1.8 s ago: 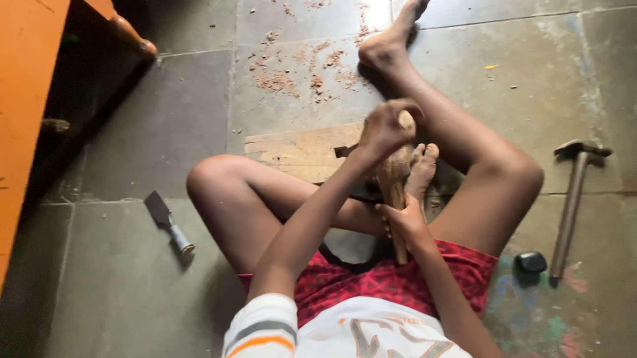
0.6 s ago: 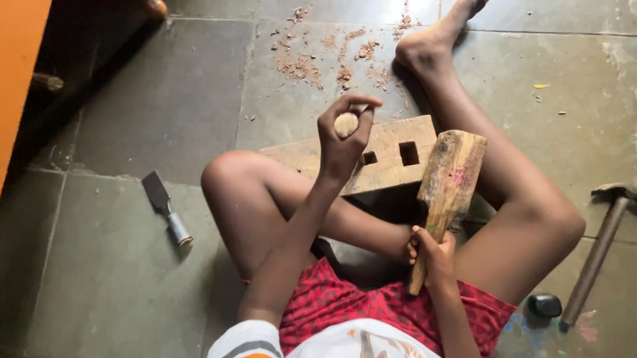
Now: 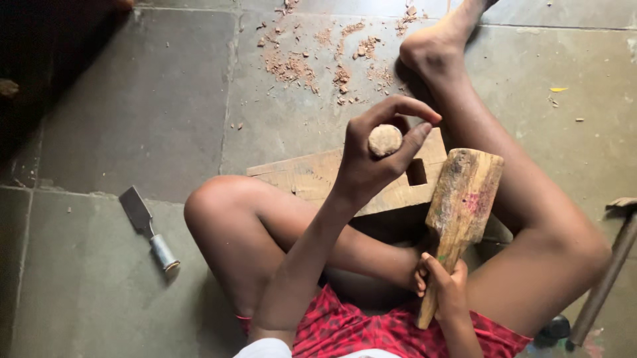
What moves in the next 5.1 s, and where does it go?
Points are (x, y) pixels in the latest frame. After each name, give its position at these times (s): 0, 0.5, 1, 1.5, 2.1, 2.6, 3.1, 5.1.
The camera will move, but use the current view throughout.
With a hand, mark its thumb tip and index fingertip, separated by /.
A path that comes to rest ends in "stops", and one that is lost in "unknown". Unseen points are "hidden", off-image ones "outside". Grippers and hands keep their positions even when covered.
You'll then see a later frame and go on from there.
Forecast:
wooden mallet: (456, 224) (455, 221) (456, 216) (456, 214) (458, 214) (602, 192) (547, 192) hidden
narrow chisel with wooden handle: (384, 145) (366, 142) (376, 133) (393, 132) (428, 127) (430, 131) (438, 143) (430, 145)
left hand: (427, 130)/(431, 122) (406, 119)/(404, 114) (411, 112)/(410, 101) (434, 134)/(414, 141) (459, 143)/(445, 138) (465, 144)/(442, 141) (467, 153)/(447, 152) (440, 163)/(436, 162)
right hand: (425, 254)/(428, 264) (424, 252)/(426, 260) (426, 245)/(426, 253) (427, 242)/(427, 251) (428, 246)/(432, 252) (547, 259)/(545, 225) (528, 244)/(519, 230) (406, 68)/(420, 36)

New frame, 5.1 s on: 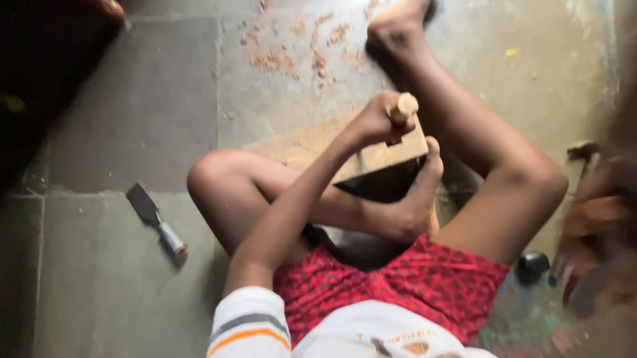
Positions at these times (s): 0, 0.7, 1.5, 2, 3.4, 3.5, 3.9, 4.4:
wooden mallet: hidden (514, 189) (409, 194) (430, 185) (422, 189) (423, 187) (422, 183) (407, 210)
narrow chisel with wooden handle: (401, 112) (403, 108) (396, 94) (397, 71) (325, 109) (322, 104) (315, 94) (335, 110)
left hand: (412, 127)/(408, 127) (427, 115)/(408, 112) (419, 87)/(402, 94) (415, 64)/(408, 61) (334, 69)/(328, 92) (329, 67)/(322, 91) (318, 54)/(312, 73) (350, 82)/(343, 101)
right hand: (363, 39)/(372, 11) (482, 224)/(483, 228) (393, 228)/(419, 198) (409, 219)/(411, 211) (407, 218)/(410, 213) (407, 216)/(409, 213) (408, 212)/(411, 207) (398, 234)/(400, 234)

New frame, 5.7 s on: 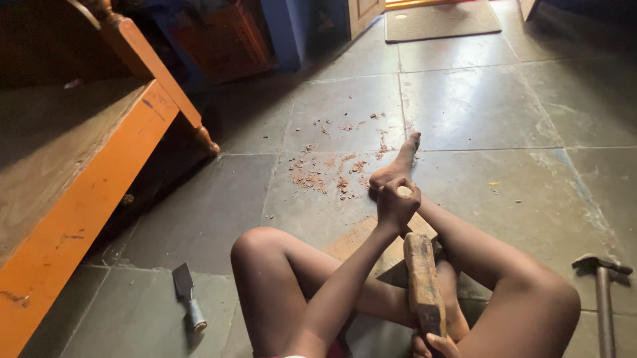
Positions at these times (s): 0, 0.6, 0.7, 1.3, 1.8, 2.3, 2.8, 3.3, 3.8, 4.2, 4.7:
wooden mallet: hidden hidden hidden hidden hidden hidden hidden hidden hidden (421, 258) (423, 244)
narrow chisel with wooden handle: (403, 200) (372, 216) (369, 224) (360, 211) (353, 200) (364, 205) (385, 210) (385, 208) (386, 209) hidden hidden
left hand: (414, 185)/(409, 191) (395, 203)/(384, 212) (392, 207)/(381, 216) (377, 192)/(370, 201) (361, 171)/(355, 182) (380, 181)/(376, 195) (407, 203)/(400, 203) (405, 202)/(396, 212) (404, 203)/(396, 209) (406, 203)/(408, 202) (411, 214)/(407, 195)

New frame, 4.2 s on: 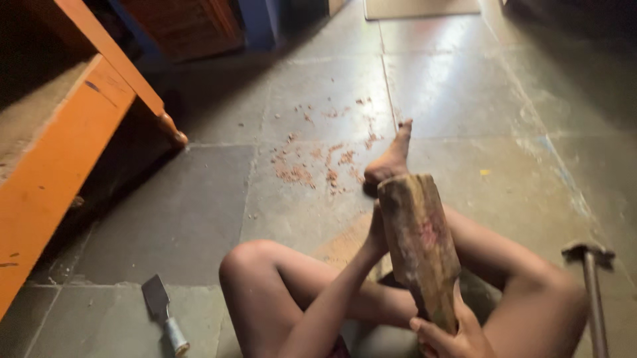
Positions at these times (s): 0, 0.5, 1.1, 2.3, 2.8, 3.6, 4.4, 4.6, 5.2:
wooden mallet: (424, 257) (428, 243) (433, 247) (461, 232) (449, 232) (485, 201) (492, 230) (462, 223) (470, 241)
left hand: (410, 200)/(412, 199) (413, 211)/(407, 190) (419, 205)/(413, 208) (419, 201)/(414, 207) (415, 198)/(415, 204) (425, 202)/(417, 209) stops
right hand: (416, 311)/(426, 292) (413, 299)/(429, 261) (422, 299)/(427, 287) (457, 291)/(461, 275) (459, 280)/(472, 273) (463, 268)/(474, 247) (493, 278)/(487, 255) (478, 277)/(486, 251) (471, 264)/(480, 242)

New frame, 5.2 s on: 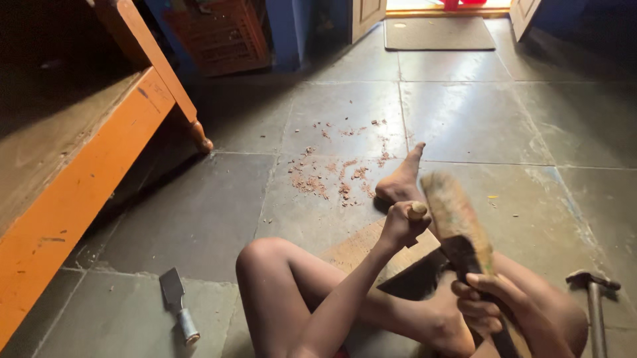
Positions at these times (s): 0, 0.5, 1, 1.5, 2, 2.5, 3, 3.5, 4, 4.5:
wooden mallet: (468, 254) (460, 249) (454, 240) (471, 238) (482, 211) (473, 215) (445, 241) (596, 205) (478, 248) (415, 262)
narrow chisel with wooden handle: (416, 215) (415, 214) (412, 216) (414, 217) (416, 218) (416, 219) (409, 221) (417, 220) (416, 219) (389, 232)
left hand: (427, 216)/(421, 221) (425, 214)/(418, 221) (425, 215)/(420, 220) (428, 217)/(421, 224) (429, 221)/(422, 227) (431, 221)/(422, 225) (429, 221)/(424, 225) (429, 220)/(419, 223) (430, 216)/(420, 221) (408, 234)/(403, 228)
right hand: (467, 274)/(477, 256) (434, 284)/(439, 271) (454, 283)/(445, 274) (462, 286)/(456, 278) (467, 274)/(473, 272) (458, 290)/(465, 265) (438, 283)/(451, 264) (476, 281)/(490, 272) (447, 293)/(451, 294) (406, 295)/(406, 297)

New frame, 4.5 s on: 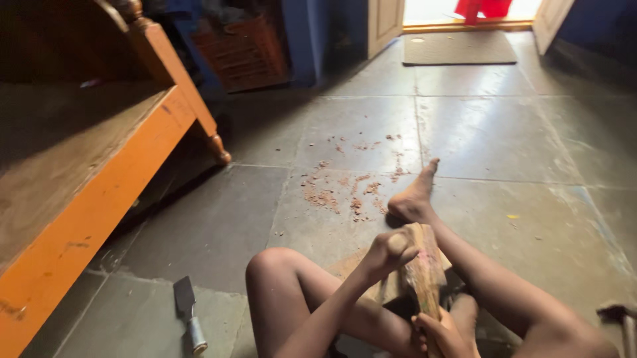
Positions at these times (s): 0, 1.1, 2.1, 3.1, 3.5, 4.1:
wooden mallet: (426, 280) (426, 293) (413, 287) (439, 262) (480, 262) (499, 258)
narrow chisel with wooden handle: (395, 249) (414, 211) (391, 212) (386, 216) (379, 215) (378, 217)
left hand: (414, 251)/(410, 245) (422, 206)/(419, 198) (423, 176)/(418, 180) (400, 194)/(394, 198) (394, 194)/(389, 198) (387, 200)/(387, 196)
right hand: (416, 316)/(416, 317) (429, 328)/(419, 315) (408, 323)/(405, 321) (423, 295)/(430, 296) (485, 286)/(493, 280) (482, 302)/(486, 299)

